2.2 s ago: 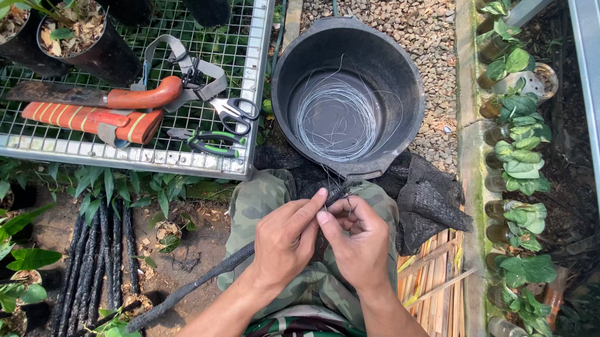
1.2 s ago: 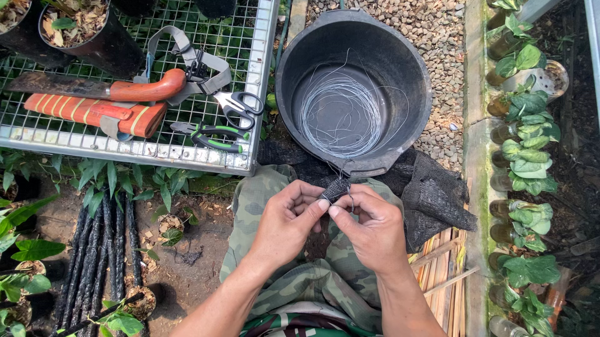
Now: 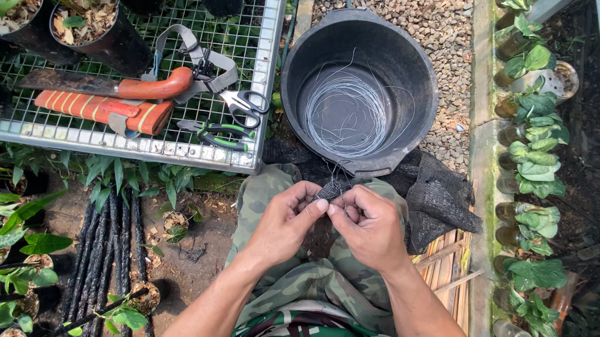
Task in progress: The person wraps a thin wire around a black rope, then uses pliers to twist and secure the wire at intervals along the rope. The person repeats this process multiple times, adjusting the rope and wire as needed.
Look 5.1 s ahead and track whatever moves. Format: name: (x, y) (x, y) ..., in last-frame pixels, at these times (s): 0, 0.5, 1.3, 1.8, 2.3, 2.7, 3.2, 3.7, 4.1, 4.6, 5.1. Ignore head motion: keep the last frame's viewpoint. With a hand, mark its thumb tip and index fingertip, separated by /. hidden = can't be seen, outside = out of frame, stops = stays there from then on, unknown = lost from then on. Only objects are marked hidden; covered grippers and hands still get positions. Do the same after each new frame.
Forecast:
black mesh-wrapped rope: (332, 190) (285, 201) (194, 305) (171, 312) (187, 292) (194, 289) (191, 300) (219, 301) (222, 295) (213, 302) (209, 306)
green and black pliers: (215, 133) (215, 133) (215, 133) (216, 126) (359, 207) (324, 232) (268, 276) (272, 256) (272, 253) stops
short piece of thin wire: (333, 198) (288, 213) (232, 233) (222, 230) (230, 224) (245, 210) (249, 215) (263, 216) (265, 209) (261, 211) (259, 210)
left hand: (325, 204)/(326, 201) (284, 217)/(286, 218) (218, 232)/(225, 235) (208, 233)/(218, 231) (213, 221)/(220, 223) (230, 209)/(237, 209) (234, 212)/(241, 215) (247, 211)/(255, 215) (247, 207)/(254, 212) stops
right hand: (332, 209)/(340, 210) (294, 223)/(296, 223) (231, 167)/(235, 146) (224, 149)/(231, 141) (361, 251)/(354, 252) (336, 278)/(321, 275) (295, 310)/(277, 314) (279, 287)/(262, 284) (269, 284)/(257, 270) (267, 278)/(257, 275) (267, 274)/(260, 278)

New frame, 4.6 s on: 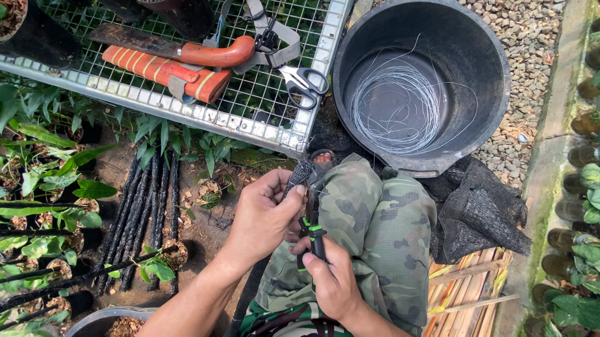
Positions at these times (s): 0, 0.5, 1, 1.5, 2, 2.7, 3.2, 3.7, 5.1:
black mesh-wrapped rope: (259, 270) (255, 272) (258, 271) (259, 249) (281, 257) (284, 261) (286, 258) (336, 182) (360, 205)
green and black pliers: (312, 231) (312, 230) (317, 226) (309, 291) (390, 207) (386, 209) (386, 212) (366, 231) (389, 244)
short piece of thin wire: (312, 190) (311, 189) (312, 187) (300, 182) (335, 199) (339, 200) (340, 197) (335, 193) (356, 219)
left hand: (301, 187)/(304, 191) (303, 187)/(307, 187) (303, 187)/(304, 191) (290, 178)/(295, 182) (322, 190)/(319, 198) (330, 194)/(330, 203) (332, 190)/(329, 199) (329, 196)/(329, 194) (352, 217)/(352, 213)
right hand: (309, 256)/(298, 252) (309, 253)/(300, 256) (306, 238)/(300, 242) (309, 314)/(314, 302) (398, 222)/(410, 200) (397, 217)/(408, 202) (390, 218)/(403, 210) (353, 260)/(364, 226) (375, 263)/(383, 251)

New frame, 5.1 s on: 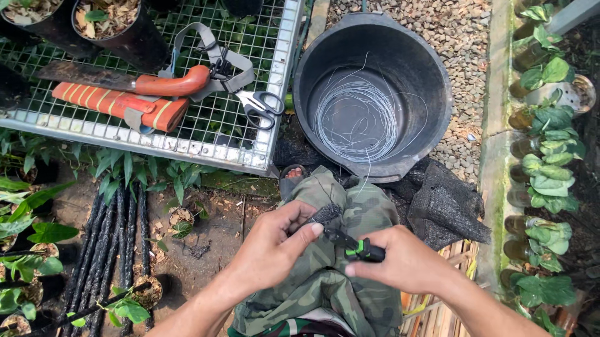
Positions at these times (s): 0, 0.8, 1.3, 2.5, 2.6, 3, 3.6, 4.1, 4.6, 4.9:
black mesh-wrapped rope: (326, 214) (326, 212) (331, 211) (330, 215) (333, 213) (336, 209) (338, 217) (330, 208) (337, 219) (336, 220)
green and black pliers: (358, 248) (354, 256) (364, 251) (364, 256) (366, 250) (370, 247) (366, 249) (367, 241) (368, 261) (370, 252)
short piece of thin wire: (325, 227) (327, 224) (331, 224) (328, 228) (331, 226) (336, 224) (336, 228) (329, 220) (335, 235) (335, 234)
left hand: (319, 227)/(320, 223) (322, 223)/(320, 221) (327, 225)/(326, 221) (322, 224)/(328, 221) (323, 224)/(330, 222) (327, 221)/(330, 216) (330, 229)/(333, 220) stops
right hand: (348, 268)/(355, 256) (365, 266)/(343, 262) (358, 267)/(372, 227) (363, 276)/(367, 239) (360, 269)/(371, 230) (370, 263)/(386, 223) (356, 264)/(363, 249) (368, 257)/(382, 218) (374, 292)/(367, 256) (373, 270)/(373, 237)

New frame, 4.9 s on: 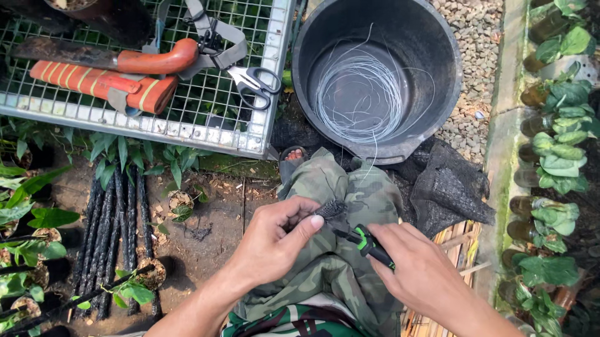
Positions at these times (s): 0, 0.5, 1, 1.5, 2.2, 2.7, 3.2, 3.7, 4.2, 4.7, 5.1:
black mesh-wrapped rope: (330, 210) (339, 218) (337, 211) (332, 210) (338, 208) (341, 210) (232, 250) (342, 206) (296, 260) stops
green and black pliers: (366, 242) (365, 254) (369, 242) (365, 241) (358, 255) (349, 265) (367, 286) (375, 250) (376, 216) (377, 213) (377, 210)
short piece of thin wire: (329, 225) (335, 232) (334, 226) (330, 227) (335, 223) (338, 222) (344, 251) (340, 221) (346, 204) (349, 200) (349, 200)
left hand: (321, 219)/(321, 210) (328, 227)/(333, 223) (327, 221)/(332, 220) (324, 222)/(329, 220) (324, 219)/(332, 217) (329, 221)/(330, 211) (337, 244)/(341, 233) (331, 218)/(337, 204) (335, 194)/(345, 188) (338, 191)/(347, 182) (337, 189)/(345, 181)
right hand: (368, 261)/(369, 226) (364, 272)/(355, 268) (373, 261)/(358, 233) (367, 257)/(358, 230) (343, 279)/(353, 238) (362, 279)/(331, 272) (385, 298)/(359, 300) (365, 259)/(369, 235) (377, 220)/(394, 188) (379, 214)/(393, 186) (381, 211)/(393, 185)

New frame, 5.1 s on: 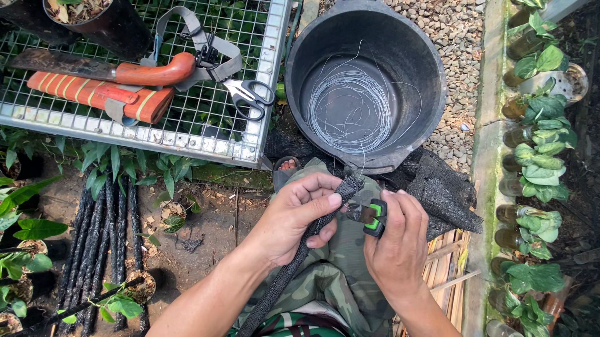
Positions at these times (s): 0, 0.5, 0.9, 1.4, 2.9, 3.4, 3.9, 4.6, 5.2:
black mesh-wrapped rope: (292, 265) (292, 264) (297, 264) (286, 263) (348, 184) (289, 253) (211, 248) outside (149, 136)
green and black pliers: (372, 216) (371, 216) (369, 223) (384, 238) (348, 228) (370, 252) (322, 188) (183, 124) (228, 126)
short piece of thin wire: (345, 206) (345, 204) hidden hidden (342, 195) (329, 188) hidden hidden hidden
left hand: (335, 195)/(342, 188) (334, 193)/(342, 187) (341, 196)/(348, 190) (326, 197)/(336, 188) (335, 198)/(340, 183) (326, 190)/(335, 180) (236, 159)/(250, 139) outside (74, 126)/(124, 88)
right hand: (375, 217)/(388, 191) (374, 217)/(385, 197) (351, 216)/(361, 210) (368, 236)/(374, 227) (331, 231)/(356, 214) (345, 235)/(371, 213) (309, 204)/(330, 173) (190, 146)/(196, 121) (301, 237)/(301, 267)

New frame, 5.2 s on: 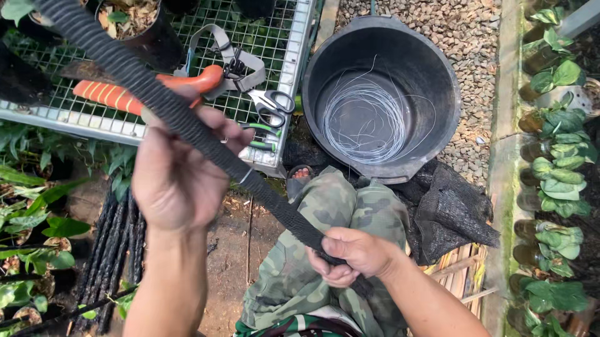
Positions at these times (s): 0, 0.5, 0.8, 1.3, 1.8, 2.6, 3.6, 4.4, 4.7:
black mesh-wrapped rope: (202, 139) (230, 124) (225, 100) (253, 89) (256, 105) (248, 116) (231, 129) (277, 107) (267, 108)
left hand: (149, 128)/(188, 95) (233, 136)/(257, 116) (247, 102)/(274, 118) (265, 101)/(288, 110) (240, 102)/(288, 130) (282, 152)/(313, 173) (283, 158)/(312, 167) (318, 158)/(347, 175) (316, 147)/(342, 157)
right hand: (331, 240)/(330, 269) (328, 249)/(327, 247) (333, 225)/(345, 222) (337, 223)/(343, 221) (338, 239)/(334, 241) (353, 216)/(350, 214) (328, 228)/(337, 212) (332, 239)/(329, 228) (342, 218)/(340, 212)

